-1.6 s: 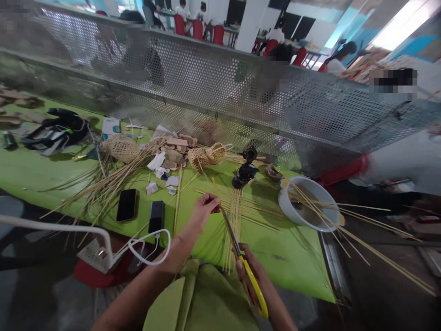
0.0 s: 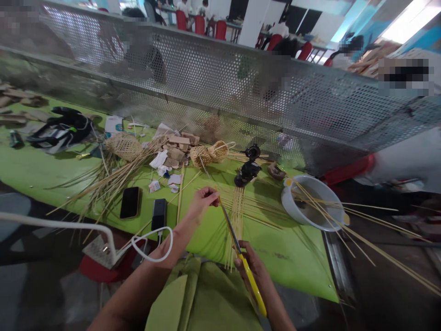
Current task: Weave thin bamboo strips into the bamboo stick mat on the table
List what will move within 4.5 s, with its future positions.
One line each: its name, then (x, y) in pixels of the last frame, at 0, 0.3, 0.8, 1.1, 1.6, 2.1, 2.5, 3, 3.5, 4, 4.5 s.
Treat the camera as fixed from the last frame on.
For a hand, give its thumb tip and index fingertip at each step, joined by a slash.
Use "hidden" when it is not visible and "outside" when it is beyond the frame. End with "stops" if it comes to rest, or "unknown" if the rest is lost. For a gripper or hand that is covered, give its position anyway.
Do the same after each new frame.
thin bamboo strip: (226, 219) (225, 218) (225, 219) (224, 220) (224, 220) (225, 220) (226, 221) (226, 221) (227, 223) (229, 225) (233, 227)
left hand: (222, 193)/(217, 198) (221, 194)/(217, 199) (220, 193)/(216, 197) (219, 193)/(215, 198) (219, 195)/(215, 199) (222, 196)/(217, 200) (223, 197)/(218, 200) (224, 199)/(219, 202) (225, 200)/(220, 203) (226, 203)/(223, 206) (230, 206)/(225, 208)

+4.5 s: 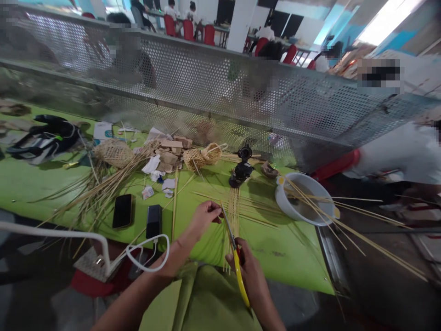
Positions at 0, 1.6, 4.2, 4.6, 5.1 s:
scissors with yellow and red handles: (236, 253) hidden (299, 255) stops
thin bamboo strip: (228, 230) (249, 264) (283, 273) (287, 259) (289, 254)
left hand: (224, 209)/(220, 212) (243, 213)/(236, 215) (219, 192)/(220, 193) (229, 198)/(223, 199) (239, 207)/(232, 208)

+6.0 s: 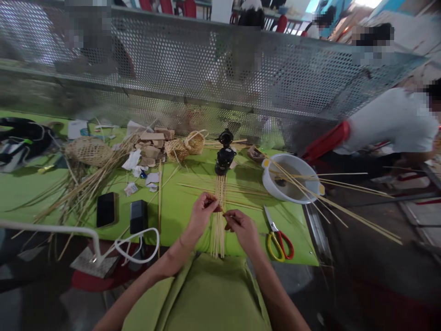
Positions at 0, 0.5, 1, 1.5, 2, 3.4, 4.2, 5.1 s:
scissors with yellow and red handles: (277, 235) (277, 235) (277, 235) (277, 235) (277, 235) (282, 231) (295, 236) (295, 236)
thin bamboo strip: (248, 235) (245, 239) (246, 237) (239, 237) (236, 237) (237, 231) (243, 225) (248, 201)
left hand: (221, 201)/(215, 201) (218, 196)/(215, 196) (215, 191)/(215, 191) (213, 193)/(213, 191) (214, 193)/(214, 191) (201, 190)/(199, 187) (209, 188)/(206, 185) (224, 213)/(227, 209)
right hand: (226, 217)/(225, 217) (226, 218)/(225, 219) (227, 217)/(225, 217) (225, 218)/(224, 219) (225, 219)/(224, 220) (285, 242)/(285, 233) (235, 219)/(231, 220) (259, 225)/(257, 226)

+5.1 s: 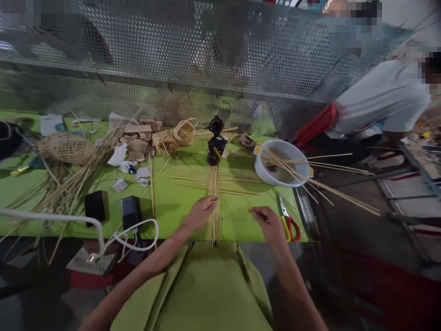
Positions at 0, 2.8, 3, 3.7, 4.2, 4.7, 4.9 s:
thin bamboo strip: (240, 188) (240, 246) (232, 243) (241, 219) (247, 215) stops
right hand: (252, 211)/(250, 212) (215, 235)/(216, 235) (218, 236)/(218, 236) (234, 213)/(233, 216) (221, 213)/(225, 218) (217, 209)/(212, 207) (218, 212)/(213, 207)

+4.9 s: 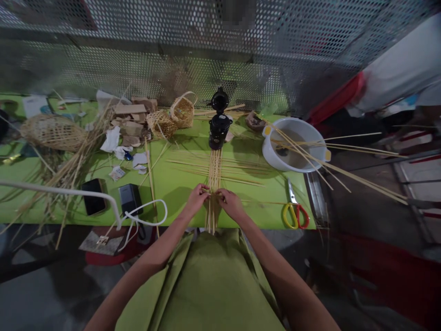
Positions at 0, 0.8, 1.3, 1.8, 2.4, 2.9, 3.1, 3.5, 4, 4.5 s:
left hand: (207, 195)/(209, 190) (212, 210)/(213, 206) (213, 213)/(217, 209) (211, 213)/(216, 207) (211, 214)/(211, 211) (211, 222)/(213, 210) (212, 224)/(213, 209) (213, 223)/(212, 212) (211, 221)/(212, 211) (212, 222)/(214, 207)

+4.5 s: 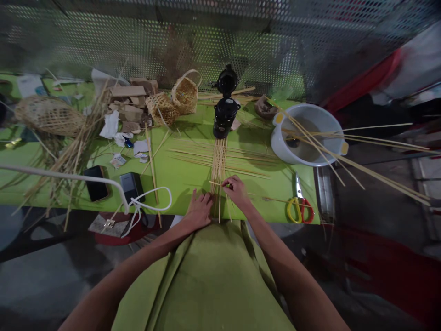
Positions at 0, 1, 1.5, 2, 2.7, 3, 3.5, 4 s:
left hand: (213, 213)/(215, 198) (217, 195)/(216, 194) (213, 187)/(214, 187) (213, 186)/(212, 192) (213, 181)/(207, 175) (209, 188)/(214, 184) (208, 191)/(216, 191) (207, 193)/(211, 191)

